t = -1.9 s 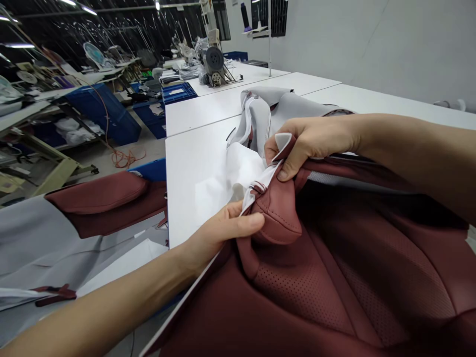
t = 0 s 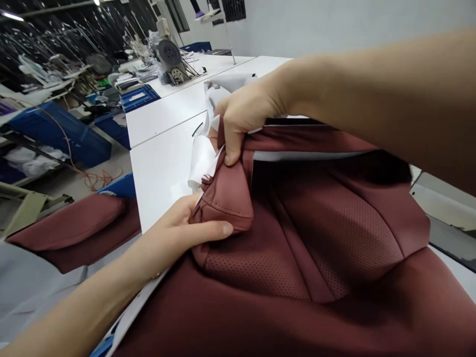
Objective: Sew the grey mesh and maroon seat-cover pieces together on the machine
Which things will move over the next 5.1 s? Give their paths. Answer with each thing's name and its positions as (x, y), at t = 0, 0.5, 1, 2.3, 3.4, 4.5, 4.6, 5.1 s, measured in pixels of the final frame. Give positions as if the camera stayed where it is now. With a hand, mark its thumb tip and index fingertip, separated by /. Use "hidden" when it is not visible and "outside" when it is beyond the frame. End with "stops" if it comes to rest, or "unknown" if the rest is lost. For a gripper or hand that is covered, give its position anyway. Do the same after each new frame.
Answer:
grey mesh and maroon seat cover: (290, 228) (277, 229) (296, 225) (294, 166) (295, 176) (330, 198) (324, 202) (318, 204)
left hand: (235, 225)/(238, 207) (208, 209)/(226, 188) (232, 216)/(235, 205) (297, 306)/(282, 253) (217, 160)/(208, 179) (192, 264)/(174, 261) (215, 277)/(199, 279) (237, 268)/(219, 279)

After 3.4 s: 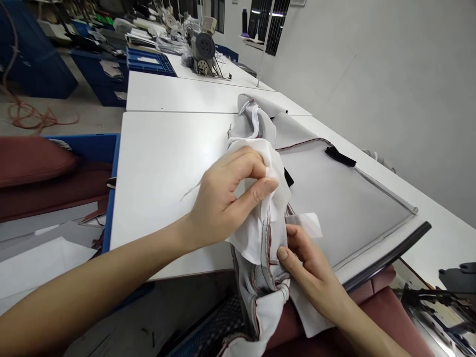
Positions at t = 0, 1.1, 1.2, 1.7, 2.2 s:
grey mesh and maroon seat cover: (320, 213) (332, 237) (327, 238) (321, 239) (327, 240)
left hand: (273, 180)/(261, 193) (204, 264)/(187, 256) (217, 284)/(199, 282) (236, 279)/(211, 287) (271, 290)/(252, 300)
right hand: (280, 249)/(271, 235) (279, 320)/(259, 300) (278, 322)/(257, 301) (274, 321)/(260, 299) (284, 281)/(284, 298)

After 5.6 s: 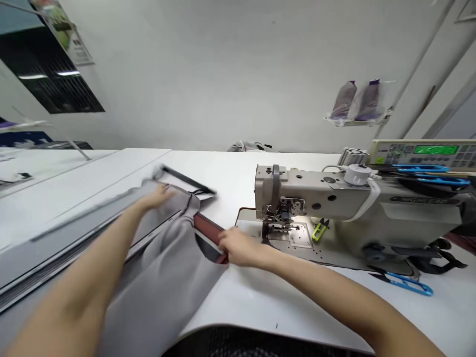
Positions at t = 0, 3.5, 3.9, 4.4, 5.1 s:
grey mesh and maroon seat cover: (126, 263) (201, 220) (208, 213) (210, 209) (193, 223)
right hand: (230, 248)/(220, 251) (265, 259)/(253, 256) (264, 246)/(255, 245) stops

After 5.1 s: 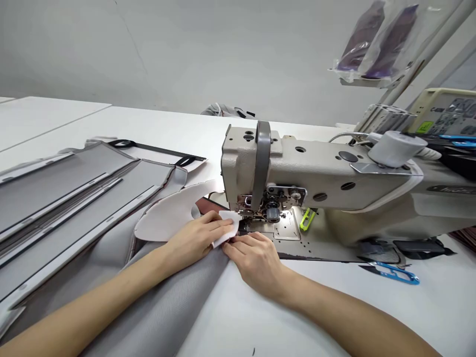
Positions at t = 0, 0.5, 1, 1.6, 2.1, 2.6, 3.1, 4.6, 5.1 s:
grey mesh and maroon seat cover: (112, 228) (101, 246) (98, 255) (91, 259) (106, 246) (98, 257) (98, 262) (116, 250) (114, 250)
left hand: (213, 232)/(236, 231) (225, 230)/(242, 228) (230, 234)/(246, 233) (230, 232)/(246, 229) (222, 233)/(246, 230) (232, 233)/(249, 229) (231, 234)/(247, 230) (239, 226)/(247, 223) (240, 236)/(245, 234)
right hand: (236, 248)/(225, 248) (248, 239)/(238, 245) (255, 245)/(247, 253) (253, 242)/(242, 248) (249, 247)/(241, 254) (253, 243)/(244, 249) (251, 250)/(244, 253) (256, 254)/(245, 258) (257, 247)/(251, 256)

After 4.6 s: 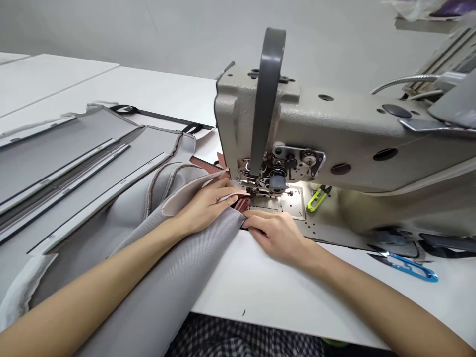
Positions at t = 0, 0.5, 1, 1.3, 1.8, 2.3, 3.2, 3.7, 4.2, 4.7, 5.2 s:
grey mesh and maroon seat cover: (108, 203) (108, 203) (109, 197) (115, 180) (120, 179) (121, 176) (89, 196) (50, 232) outside (48, 174) (83, 174)
left hand: (239, 198)/(248, 197) (239, 209)/(245, 207) (240, 193)/(243, 200) (238, 206)/(244, 206) (240, 202)/(237, 207) (243, 196)/(243, 204) (217, 204)/(225, 200) (208, 178)/(211, 157) (222, 278)/(196, 295) (202, 217)/(232, 189) (232, 204)/(226, 189)
right hand: (254, 228)/(243, 230) (256, 222)/(249, 229) (253, 228)/(241, 228) (250, 227)/(245, 229) (250, 224)/(246, 222) (256, 223)/(255, 232) (256, 218)/(246, 218) outside/(156, 302) (185, 333)/(179, 300) (218, 223)/(217, 207) (231, 240)/(223, 222)

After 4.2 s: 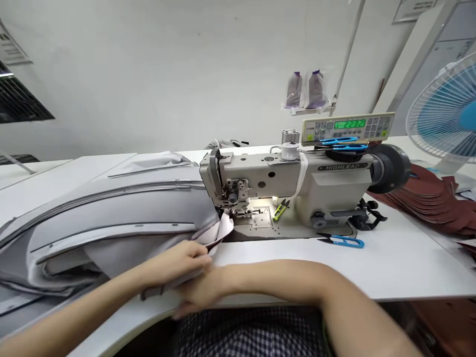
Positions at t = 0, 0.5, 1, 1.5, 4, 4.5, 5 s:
grey mesh and maroon seat cover: (115, 228) (125, 217) (135, 218) (148, 214) (141, 217) (113, 222) (133, 216)
left hand: (211, 261)/(197, 272) (199, 232)/(217, 214) (220, 226)/(216, 218) (205, 229)/(213, 233) unknown
right hand: (191, 318)/(186, 294) (211, 242)/(210, 232) (221, 252)/(215, 241) (222, 251)/(218, 244) (229, 236)/(226, 236) (209, 261)/(212, 260) (218, 252)/(225, 251)

